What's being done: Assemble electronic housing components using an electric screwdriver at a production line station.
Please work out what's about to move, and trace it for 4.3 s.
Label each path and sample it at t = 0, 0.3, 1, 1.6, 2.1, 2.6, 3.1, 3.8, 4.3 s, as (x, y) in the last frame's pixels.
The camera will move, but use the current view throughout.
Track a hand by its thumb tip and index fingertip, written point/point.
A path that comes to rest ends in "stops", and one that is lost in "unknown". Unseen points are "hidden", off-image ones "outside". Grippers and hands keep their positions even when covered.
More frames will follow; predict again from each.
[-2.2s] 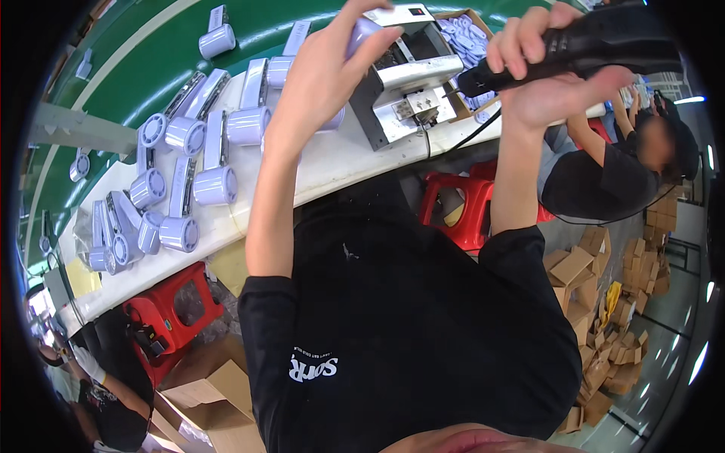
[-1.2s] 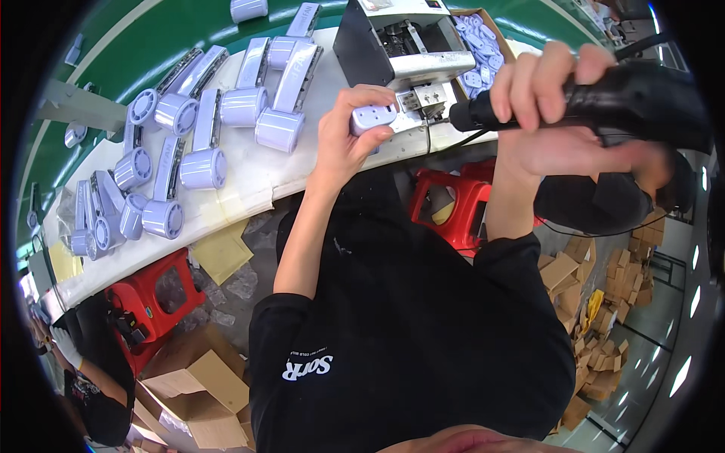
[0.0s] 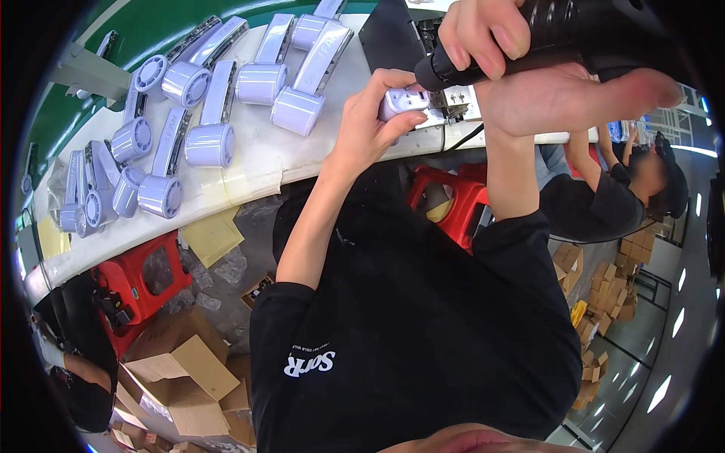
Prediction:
black electric screwdriver: (555, 36) (551, 34) (610, 76) (606, 64) (643, 85) (607, 43) (633, 60) (632, 69) (616, 158)
lavender handheld fan housing: (402, 104) (404, 109) (412, 118) (412, 118) (412, 118) (409, 118) (401, 122) (405, 143) (414, 138)
lavender handheld fan housing: hidden hidden outside (244, 52) stops
left hand: (429, 117)/(411, 83) (430, 125)/(411, 86) outside (269, 26)/(260, 2) (426, 129)/(410, 67) (417, 116)/(408, 94) (400, 111)/(393, 91) (406, 128)/(393, 103) (415, 124)/(400, 103)
right hand: (682, 136)/outside (680, 109)/outside (680, 156)/(604, 41) (678, 148)/(598, 28) unknown

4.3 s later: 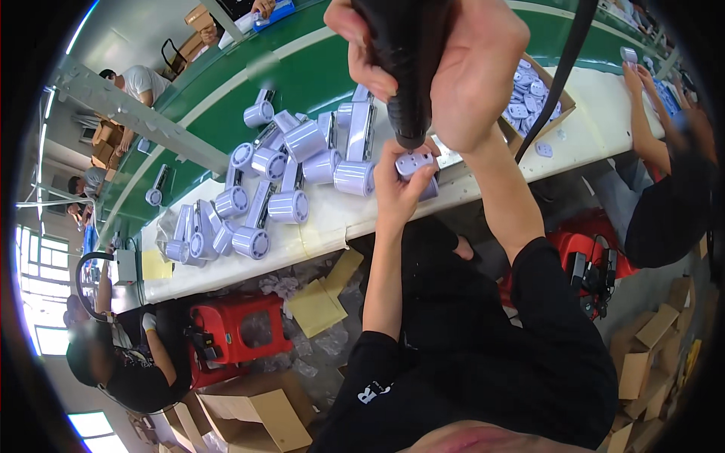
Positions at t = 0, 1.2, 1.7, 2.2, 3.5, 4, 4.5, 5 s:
black electric screwdriver: (408, 51) (407, 90) (413, 91) (537, 63) (541, 92) (451, 68) (390, 89) (446, 74)
lavender handheld fan housing: (416, 169) (400, 155) (404, 158) (402, 152) (401, 166) (395, 170) (397, 168) (408, 170)
left hand: (434, 165)/(417, 150) (445, 173)/(414, 135) (447, 173)/(421, 139) (437, 159)/(414, 130) (443, 173)/(422, 142) (444, 175)/(428, 146) (445, 172)/(428, 147) (450, 180)/(433, 151)
right hand: outside (512, 1)/(392, 16) (537, 22)/(432, 17) (597, 42)/(533, 21) (563, 89)/(509, 89) (621, 2)/outside outside/(356, 36) outside/(417, 27)

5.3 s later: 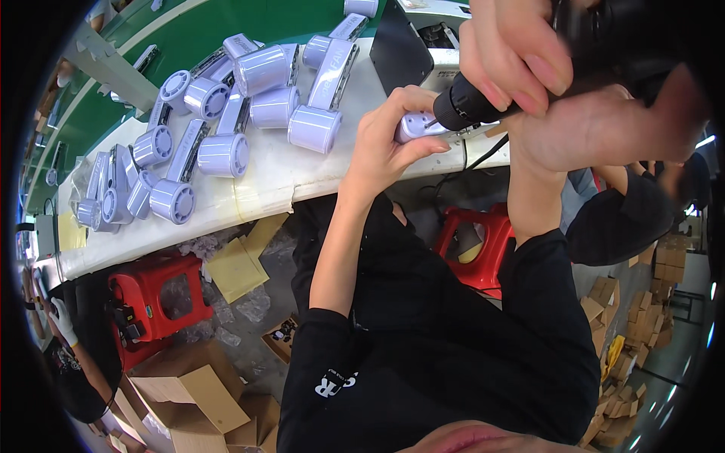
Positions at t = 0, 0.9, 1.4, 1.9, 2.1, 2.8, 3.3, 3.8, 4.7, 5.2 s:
black electric screwdriver: (555, 54) (603, 24) (601, 77) (522, 68) (534, 71) (560, 78) (630, 99) (538, 91) (566, 80) (550, 52)
lavender handheld fan housing: (420, 128) (418, 120) outside outside outside outside outside outside hidden hidden
lavender handheld fan housing: (361, 6) (361, 6) (361, 6) (361, 6) outside hidden (430, 112) (427, 155) (377, 130) (399, 125)
small lavender end cap: hidden hidden hidden hidden hidden (541, 83) (574, 121) (484, 153) (413, 115) (413, 115)
left hand: (452, 150)/(433, 111) (440, 145)/(415, 103) (404, 8)/outside outside (416, 3)/outside outside (530, 164)/(531, 76) (494, 185)/(486, 121) (435, 132)/(413, 97) (437, 134)/(415, 101)

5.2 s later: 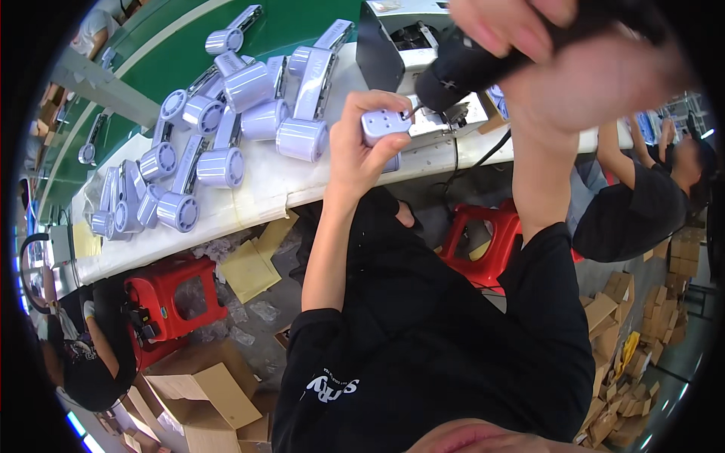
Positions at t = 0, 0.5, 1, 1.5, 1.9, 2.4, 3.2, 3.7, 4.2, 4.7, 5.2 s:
black electric screwdriver: (515, 40) (439, 21) (473, 20) hidden hidden hidden hidden hidden hidden (541, 61) (563, 66)
left hand: (410, 138)/(389, 106) (405, 131)/(390, 105) (377, 121)/(391, 103) (377, 126)/(384, 108) (381, 129)/(385, 109) (380, 128)/(389, 102) (381, 126)/(387, 102) (381, 129)/(388, 104) (394, 137)/(386, 100) (403, 140)/(393, 105) (412, 151)/(392, 109)

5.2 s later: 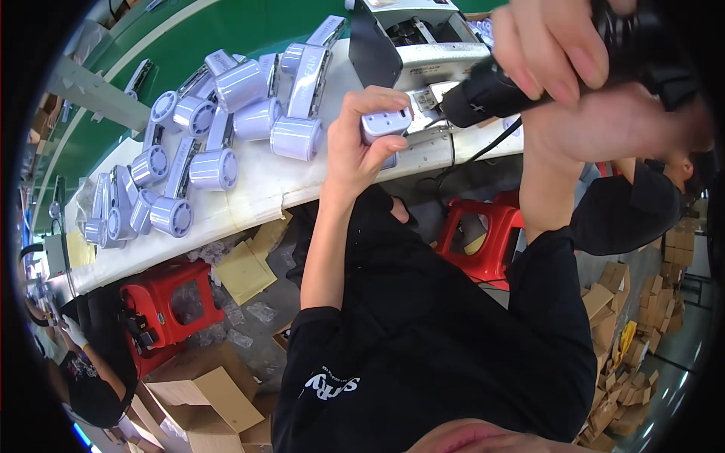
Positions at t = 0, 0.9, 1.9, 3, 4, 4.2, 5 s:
black electric screwdriver: (566, 62) (514, 27) (497, 20) (515, 62) (580, 73) (604, 80) (519, 182)
lavender handheld fan housing: (385, 126) (399, 126) (389, 120) hidden outside stops
lavender handheld fan housing: (251, 16) (251, 16) (251, 16) (251, 16) outside (403, 64) (392, 166)
small lavender end cap: hidden hidden hidden hidden (550, 67) (554, 66) (425, 155)
left hand: (412, 147)/(390, 105) (418, 142)/(396, 108) (416, 140)/(388, 92) outside outside (516, 84)/(498, 30) (452, 192)/(440, 125)

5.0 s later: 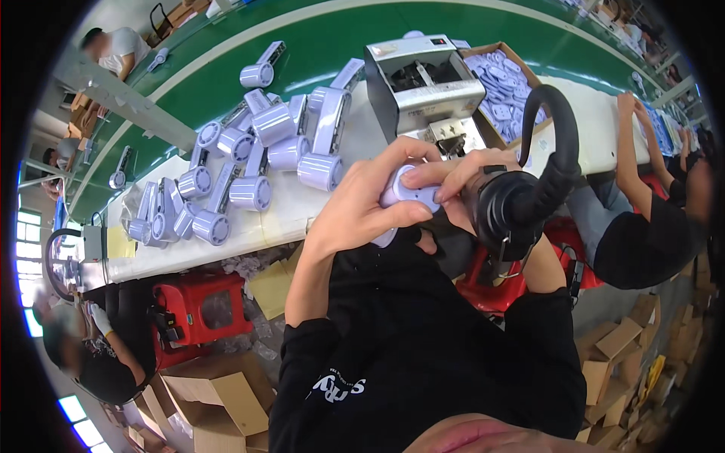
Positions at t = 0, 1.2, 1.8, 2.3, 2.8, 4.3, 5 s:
black electric screwdriver: (507, 210) (503, 89) (507, 82) (394, 70) (408, 73) (526, 92) (472, 103)
lavender handheld fan housing: (402, 197) (385, 166) (379, 160) (404, 153) (407, 152) (401, 161) (402, 159)
small lavender end cap: (417, 187) (383, 156) (368, 155) (395, 149) (395, 147) (392, 156) (392, 155)
left hand: (434, 218)/(429, 160) (402, 169)/(388, 142) (402, 162)/(389, 138) (410, 161)/(396, 134) (415, 162)/(395, 133) (407, 170)/(393, 137) (411, 167)/(394, 143)
right hand: (442, 212)/(441, 177) (560, 126)/(491, 85) (628, 75)/(493, 30) outside outside (587, 119)/(504, 79) (667, 182)/(494, 61)

